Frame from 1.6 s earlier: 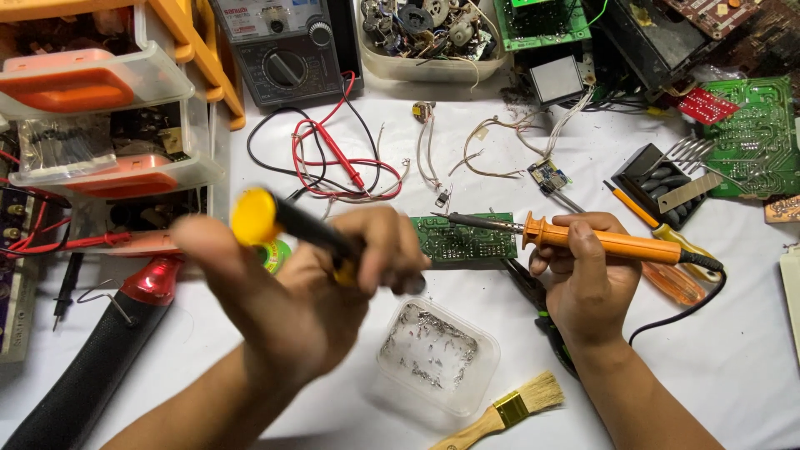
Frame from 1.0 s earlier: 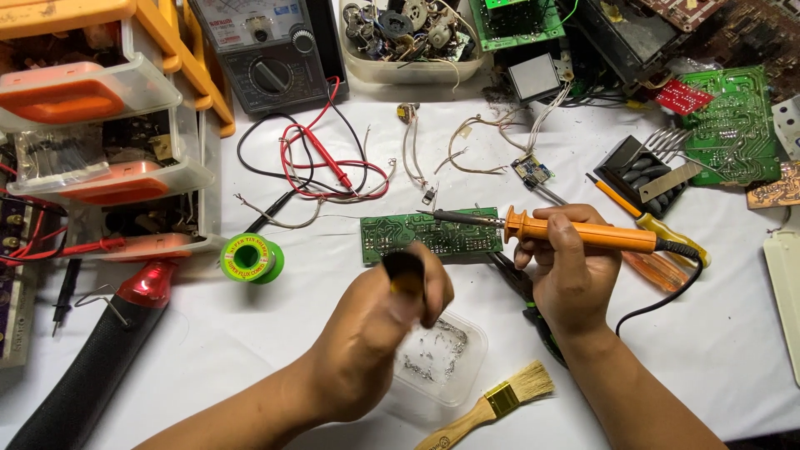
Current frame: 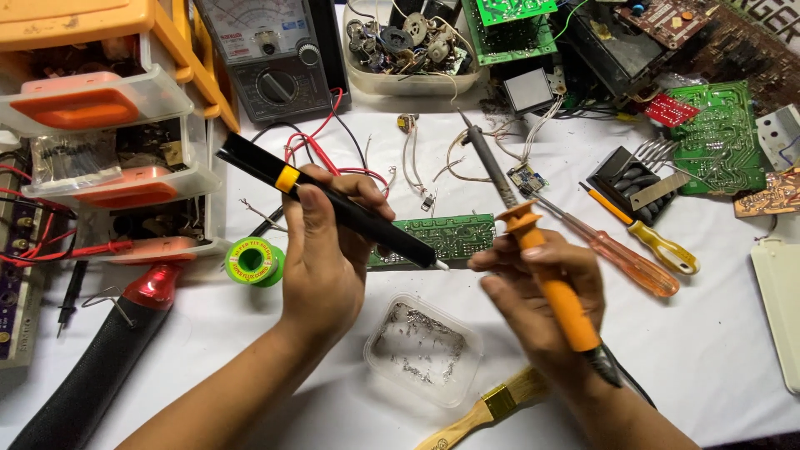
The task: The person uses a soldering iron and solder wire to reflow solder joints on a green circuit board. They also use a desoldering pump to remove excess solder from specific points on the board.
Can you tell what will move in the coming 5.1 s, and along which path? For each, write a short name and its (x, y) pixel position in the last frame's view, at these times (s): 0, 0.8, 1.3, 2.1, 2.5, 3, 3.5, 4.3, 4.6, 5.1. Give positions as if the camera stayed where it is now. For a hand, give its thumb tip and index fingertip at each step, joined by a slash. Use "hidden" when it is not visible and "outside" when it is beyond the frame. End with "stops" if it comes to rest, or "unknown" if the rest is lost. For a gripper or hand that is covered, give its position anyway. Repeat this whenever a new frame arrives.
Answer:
black and yellow desoldering pump: (335, 204) (310, 195) (316, 199) (350, 222) (351, 221) (359, 229) (294, 185) (301, 183) (328, 194) (325, 189)
orange soldering iron: (535, 250) (511, 256) (513, 267) (515, 263) (511, 266) (513, 268) (493, 288) (562, 255) (542, 254) (532, 256)
left hand: (307, 194)/(329, 184) (280, 186)/(306, 175) (272, 177)/(304, 179) (327, 207)/(346, 207) (329, 206)/(349, 205) (337, 214)/(356, 208) (242, 155)/(278, 162) (306, 186)/(314, 172) (346, 201)/(346, 182) (347, 198)/(347, 179)
right hand: (490, 286)/(533, 259) (465, 301)/(510, 266) (470, 309)/(515, 287) (467, 296)/(511, 275) (467, 300)/(511, 276) (476, 301)/(512, 276) (456, 331)/(498, 317) (565, 241)/(551, 243) (535, 236)/(519, 243) (525, 242)/(510, 247)

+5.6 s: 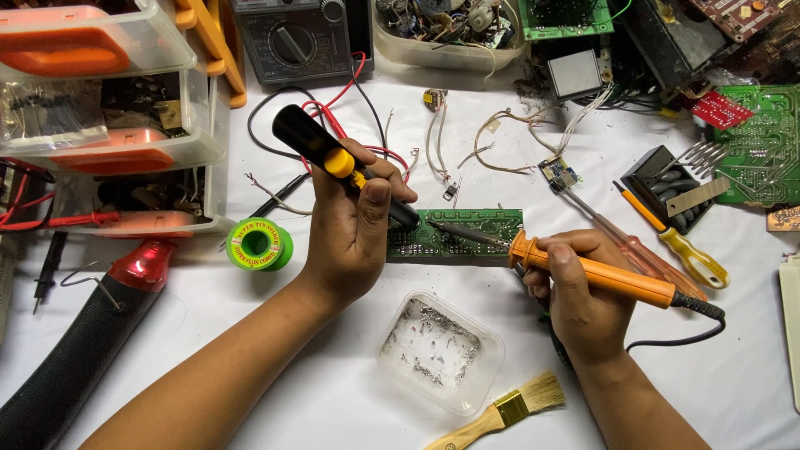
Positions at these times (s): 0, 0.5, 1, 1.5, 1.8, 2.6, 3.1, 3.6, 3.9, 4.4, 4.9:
black and yellow desoldering pump: (350, 172) (343, 172) (350, 175) (354, 176) (352, 177) (390, 281) (367, 349) (346, 293) (358, 313) (370, 349) (391, 346)
orange soldering iron: (566, 262) (567, 262) (568, 263) (568, 264) (571, 264) (619, 250) (642, 253) (653, 256) stops
left hand: (374, 185)/(376, 162) (369, 186)/(368, 165) (376, 189)/(375, 168) (383, 192)/(381, 171) (373, 187)/(380, 170) (320, 300)/(398, 294) (358, 354)/(369, 367) (351, 294)/(361, 281) (383, 321)/(373, 319) (365, 358)/(369, 367) (414, 366)/(415, 346)
right hand: (560, 243)/(539, 246) (564, 246)/(540, 247) (564, 244)/(541, 247) (565, 245)/(542, 248) (568, 244)/(544, 248) (627, 229)/(599, 235) (651, 231)/(623, 232) (667, 236)/(634, 234) stops

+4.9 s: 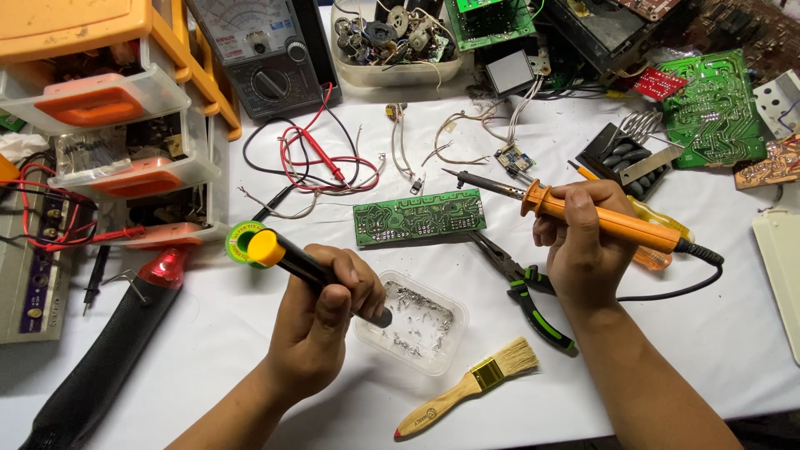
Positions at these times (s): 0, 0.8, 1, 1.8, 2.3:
black and yellow desoldering pump: (325, 283) (303, 294) (303, 291) (309, 288) (313, 296)
left hand: (338, 292)/(350, 287) (279, 308)/(311, 314) (291, 298)/(313, 311) (209, 290)/(312, 309) (346, 318)/(345, 294)

